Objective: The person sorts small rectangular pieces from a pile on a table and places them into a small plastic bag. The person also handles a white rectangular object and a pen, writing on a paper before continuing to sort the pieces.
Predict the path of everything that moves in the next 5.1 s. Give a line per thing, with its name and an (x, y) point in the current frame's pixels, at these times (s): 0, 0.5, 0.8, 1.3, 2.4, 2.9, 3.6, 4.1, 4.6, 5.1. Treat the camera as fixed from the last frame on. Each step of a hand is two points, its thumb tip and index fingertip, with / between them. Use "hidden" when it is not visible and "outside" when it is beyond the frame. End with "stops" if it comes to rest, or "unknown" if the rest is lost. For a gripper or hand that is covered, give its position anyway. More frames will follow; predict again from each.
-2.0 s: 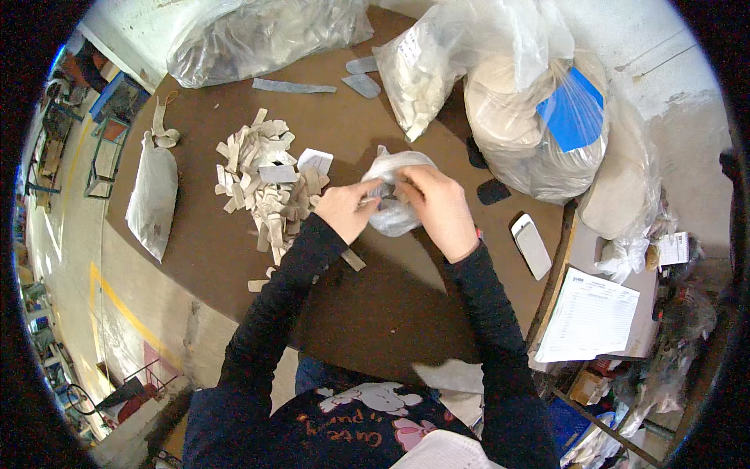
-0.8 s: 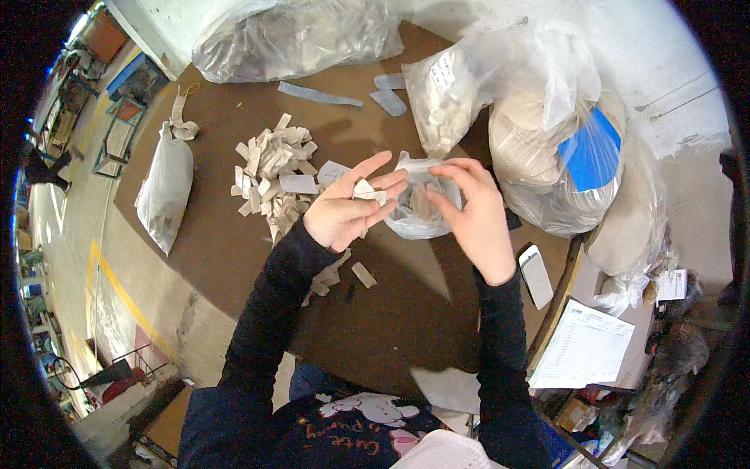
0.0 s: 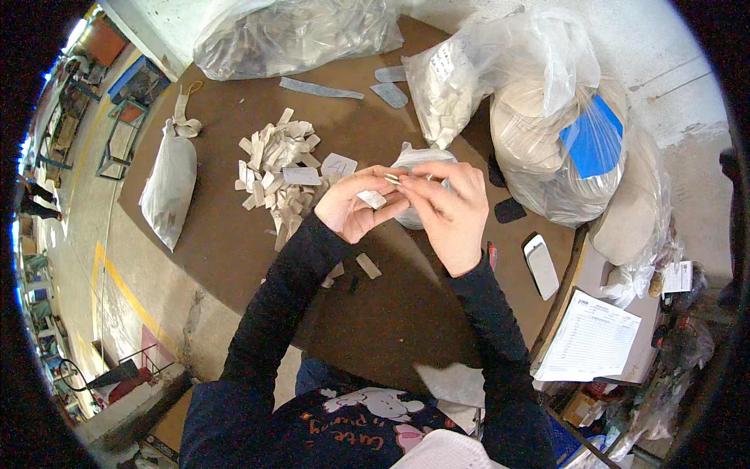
handful of small beige rectangular pieces: hidden hidden hidden hidden (393, 204) (389, 178) (376, 169) (383, 180) (370, 174) (382, 190)
left hand: (380, 177)/(398, 171) (371, 158)/(401, 157) (365, 140)/(394, 125) (229, 121)/(274, 88) (385, 174)/(413, 165) (381, 170)/(393, 153) (379, 168)/(387, 152) (379, 166)/(395, 158) (370, 163)/(383, 147) (394, 182)/(404, 160)
right hand: (409, 191)/(409, 182) (424, 188)/(429, 181) (451, 173)/(452, 164) (355, 238)/(354, 200) (393, 208)/(396, 179) (415, 198)/(416, 168) (434, 174)/(436, 161) (412, 187)/(416, 188) (424, 185)/(426, 174) (428, 181)/(431, 176)

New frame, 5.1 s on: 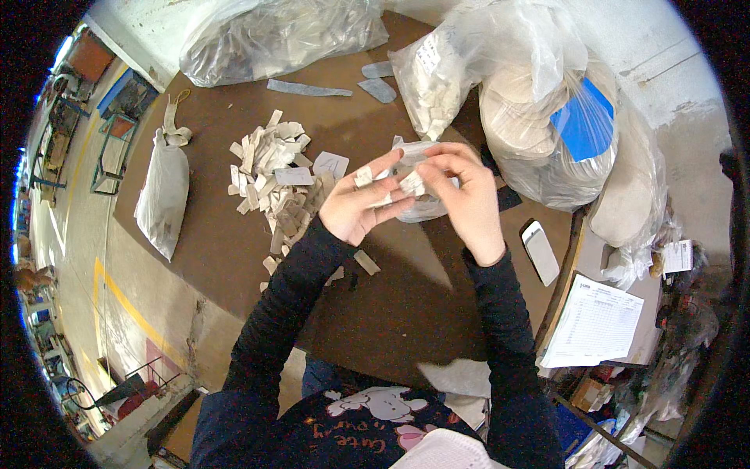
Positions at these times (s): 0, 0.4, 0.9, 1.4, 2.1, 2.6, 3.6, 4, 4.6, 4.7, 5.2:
few small beige rectangular pieces: hidden hidden hidden hidden (344, 210) (389, 166) hidden hidden hidden hidden hidden
left hand: (388, 176)/(398, 154) (364, 152)/(404, 144) (368, 154)/(398, 139) (277, 127)/(286, 113) (299, 136)/(316, 124) (379, 170)/(387, 153) (361, 209)/(366, 189) (369, 208)/(363, 195) (391, 192)/(395, 174) (395, 189)/(398, 167) (386, 190)/(394, 161)
right hand: (423, 173)/(425, 168) (392, 196)/(394, 179) (409, 188)/(412, 171) (379, 207)/(381, 180) (352, 218)/(351, 205) (389, 175)/(390, 157) (433, 173)/(433, 152) (383, 203)/(380, 191) (447, 181)/(442, 170) (457, 178)/(451, 157) (469, 181)/(463, 156)

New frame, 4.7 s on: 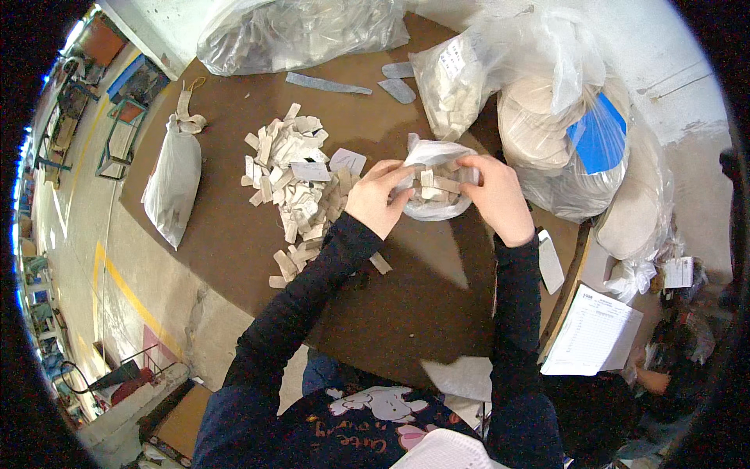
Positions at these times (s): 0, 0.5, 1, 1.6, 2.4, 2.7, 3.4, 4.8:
handful of small beige rectangular pieces: hidden hidden hidden (282, 192) (268, 193) (370, 196) (399, 192) (399, 209)
left hand: (408, 190)/(413, 169) (401, 191)/(410, 163) (313, 212)/(291, 195) (320, 207)/(299, 182) (261, 190)/(274, 165) (375, 196)/(388, 187) (404, 194)/(416, 181) (410, 211)/(418, 204)
right hand: (469, 182)/(464, 162) (482, 187)/(477, 162) (484, 181)/(487, 156) (480, 191)/(483, 162) (455, 200)/(453, 175) (414, 202)/(413, 176) (447, 170)/(443, 161) (413, 197)/(413, 189)

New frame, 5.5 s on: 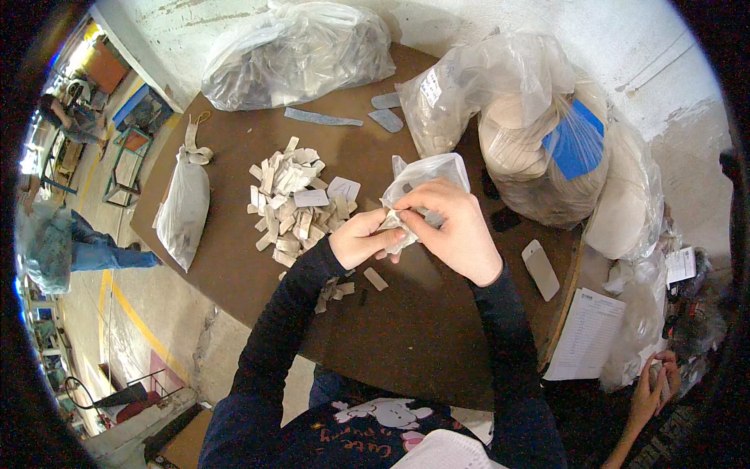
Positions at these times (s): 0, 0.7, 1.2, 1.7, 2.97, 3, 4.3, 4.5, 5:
handful of small beige rectangular pieces: (396, 231) (400, 229) (399, 237) (395, 215) (390, 213) (391, 210) (380, 199) (373, 198) (382, 203)
left hand: (403, 234)/(410, 230) (401, 226)/(417, 218) (403, 238)/(417, 225) (396, 218)/(406, 205) (393, 215)/(404, 194) (392, 212)/(404, 189) (378, 196)/(389, 185) (374, 194)/(385, 188) (383, 200)/(395, 195)
right hand: (406, 215)/(407, 207) (435, 188)/(439, 180) (407, 217)/(405, 203) (425, 198)/(422, 190) (443, 182)/(447, 177) (446, 181)/(450, 175) (416, 197)/(413, 187) stops

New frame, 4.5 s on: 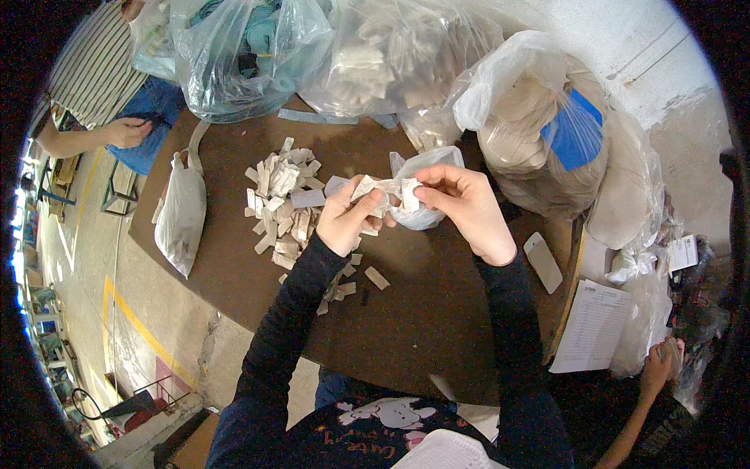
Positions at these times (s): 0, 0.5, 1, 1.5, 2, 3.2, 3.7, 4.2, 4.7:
handful of small beige rectangular pieces: (374, 196) (384, 200) (391, 215) (395, 215) (391, 202) (351, 183) (309, 167) hidden hidden
small beige rectangular piece: hidden hidden hidden hidden hidden (366, 227) (367, 232) (380, 210) hidden
left hand: (375, 191)/(386, 185) (384, 197)/(396, 191) (394, 219)/(408, 202) (396, 226)/(392, 161) (390, 209)/(401, 187) (358, 184)/(367, 170) (310, 172)/(315, 146) (369, 195)/(376, 196) (315, 204)/(319, 185)
right hand: (419, 191)/(415, 180) (414, 194)/(417, 182) (401, 205)/(405, 192) (405, 203)/(404, 198) (417, 195)/(419, 178) (435, 180)/(433, 167) (372, 238)/(371, 229) (381, 218)/(380, 203) (441, 208)/(437, 178)

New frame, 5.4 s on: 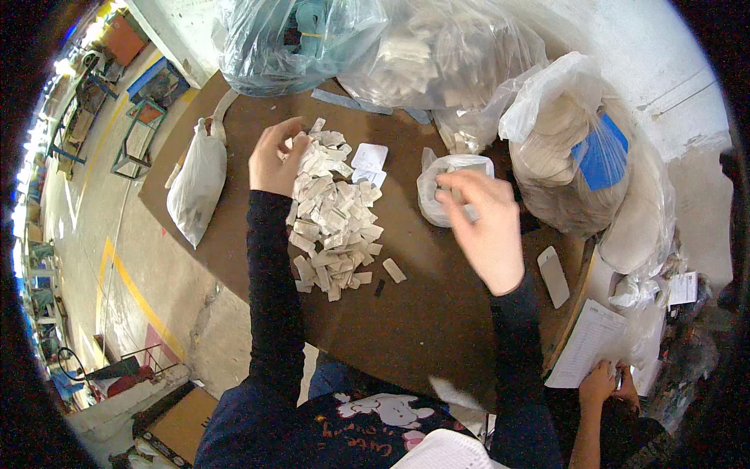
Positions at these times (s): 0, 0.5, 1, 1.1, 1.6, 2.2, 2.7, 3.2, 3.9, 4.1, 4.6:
handful of small beige rectangular pieces: hidden (324, 188) (347, 184) (350, 177) (351, 171) (383, 182) (393, 184) (392, 187) (397, 188) stops
left hand: (304, 141)/(298, 123) (291, 130)/(291, 118) (315, 134)/(322, 124) (322, 132)/(333, 126) (346, 141)/(368, 140) (392, 182)/(400, 161) (397, 179)/(403, 167) (398, 181)/(405, 169) (407, 181)/(406, 170) (408, 183)/(411, 171) (407, 185)/(410, 163)
right hand: (437, 201)/(439, 185) (323, 223)/(316, 190) (358, 199)/(347, 182) (362, 188)/(352, 168) (366, 179)/(361, 153) (409, 165)/(409, 159) (428, 163)/(425, 157) (436, 169)/(432, 163) (435, 183)/(436, 171) (453, 162)/(451, 156) (459, 172)/(462, 161)

